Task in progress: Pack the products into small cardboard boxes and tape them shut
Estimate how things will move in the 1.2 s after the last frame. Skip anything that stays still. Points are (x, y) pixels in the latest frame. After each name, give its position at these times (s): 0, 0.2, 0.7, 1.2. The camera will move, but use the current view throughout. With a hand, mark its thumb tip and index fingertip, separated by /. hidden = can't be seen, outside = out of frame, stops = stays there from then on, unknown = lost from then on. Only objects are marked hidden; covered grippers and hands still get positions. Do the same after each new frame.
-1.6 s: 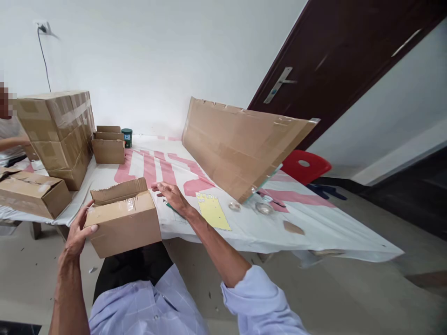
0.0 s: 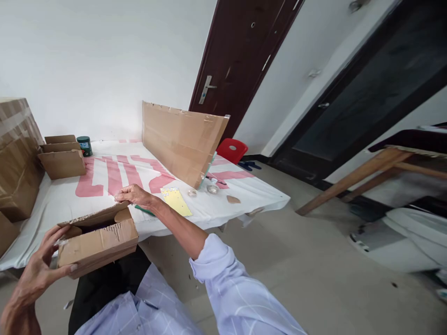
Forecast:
small open cardboard box: (98, 240) (99, 238) (102, 243) (95, 232)
left hand: (74, 257)/(70, 227) (74, 258)/(71, 228) (78, 260)/(76, 235) (75, 247)/(67, 227)
right hand: (112, 199)/(118, 201) (113, 198)/(117, 198) (119, 191)/(124, 195) (147, 184)/(147, 192)

